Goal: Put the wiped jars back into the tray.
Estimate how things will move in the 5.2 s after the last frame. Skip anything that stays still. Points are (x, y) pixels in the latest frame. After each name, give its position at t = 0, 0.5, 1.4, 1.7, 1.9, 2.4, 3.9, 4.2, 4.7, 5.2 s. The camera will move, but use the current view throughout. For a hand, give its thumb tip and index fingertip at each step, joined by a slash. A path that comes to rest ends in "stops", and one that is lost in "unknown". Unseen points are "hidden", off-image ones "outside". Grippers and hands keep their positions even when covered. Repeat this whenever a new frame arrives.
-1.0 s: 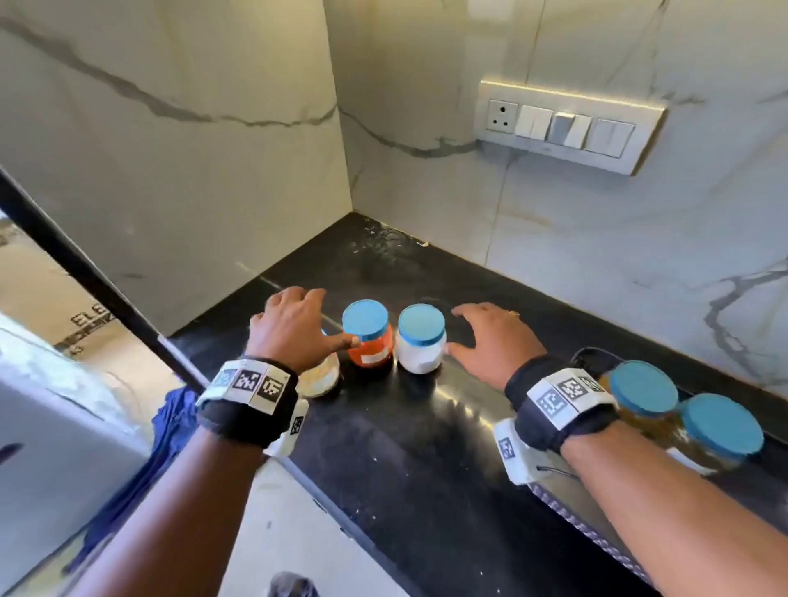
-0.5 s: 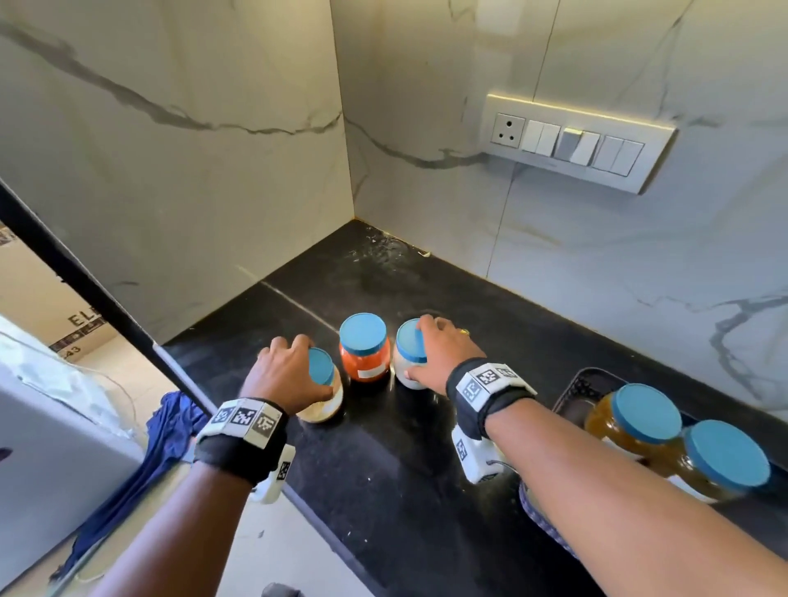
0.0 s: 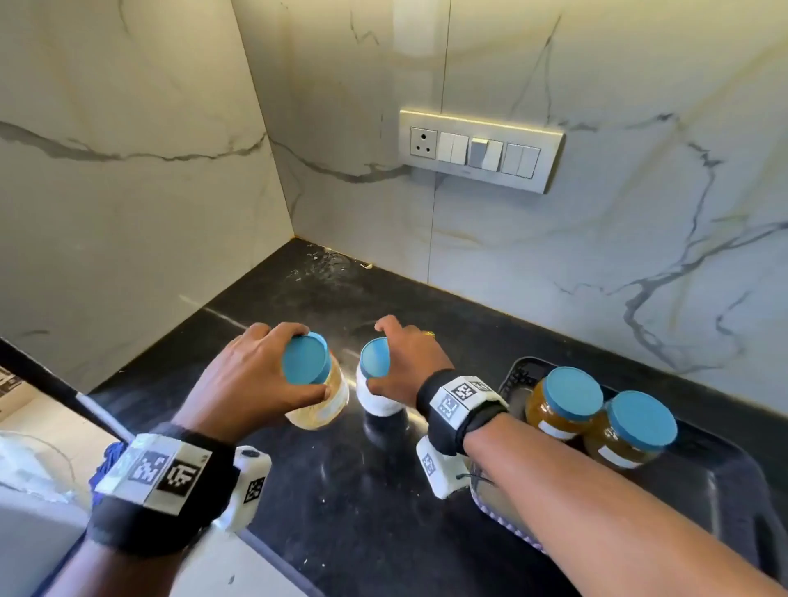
blue-lidded jar of beige powder: (314, 382) (542, 388) (650, 487) (659, 495) (666, 496) (648, 485) (671, 518) (671, 518) (671, 518) (672, 495)
blue-lidded jar of white powder: (377, 378) (633, 430) (702, 471) (705, 472) (710, 473) (717, 467) stops
blue-lidded jar of red powder: (309, 366) (309, 366) (309, 366) (309, 366) (309, 366) (309, 366) (401, 383) (626, 450) (751, 553) (713, 532)
left hand: (331, 392)/(307, 331) (544, 399)/(525, 322) (618, 499)/(621, 431) (617, 506)/(621, 432) (618, 505)/(638, 409) (576, 467)/(574, 398) (406, 396)/(419, 311) (620, 454)/(645, 335) (674, 458)/(675, 416) (630, 493)/(591, 431)
right hand: (368, 381)/(380, 332) (623, 431)/(654, 370) (693, 472)/(725, 435) (690, 470)/(729, 438) (696, 469)/(740, 432) (606, 495)/(637, 458) (494, 437)/(501, 398) (571, 462)/(614, 373) (690, 539)/(747, 493) (663, 526)/(700, 478)

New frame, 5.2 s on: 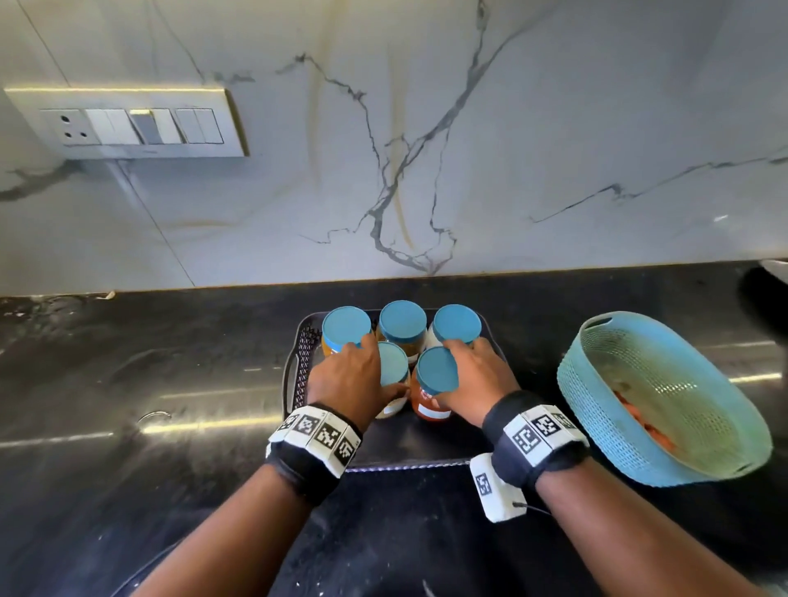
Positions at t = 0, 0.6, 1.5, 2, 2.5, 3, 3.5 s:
blue-lidded jar of beige powder: (392, 377) (389, 375) (368, 374) (350, 354) (350, 354) (317, 295) (316, 281)
blue-lidded jar of white powder: (454, 329) (454, 329) (450, 327) (430, 304) (430, 304) (389, 253) (387, 241)
blue-lidded jar of red powder: (435, 384) (435, 378) (425, 370) (405, 346) (405, 346) (366, 286) (362, 272)
dark perforated plastic tray: (398, 398) (398, 398) (398, 398) (398, 398) (384, 374) (369, 336) (368, 323)
blue-lidded jar of yellow powder: (346, 332) (346, 332) (346, 332) (346, 332) (346, 332) (312, 283) (312, 271)
blue-lidded jar of brown powder: (403, 327) (403, 327) (403, 327) (403, 327) (403, 327) (362, 276) (361, 265)
left hand: (405, 385)/(366, 353) (390, 387)/(371, 339) (365, 402)/(335, 297) (317, 376)/(277, 327) (263, 371)/(263, 369) (262, 331)/(257, 333) (266, 317)/(264, 319)
right hand: (433, 395)/(445, 346) (441, 392)/(445, 339) (441, 389)/(474, 312) (506, 377)/(515, 381) (491, 371)/(491, 377) (465, 328)/(466, 329) (461, 314)/(463, 315)

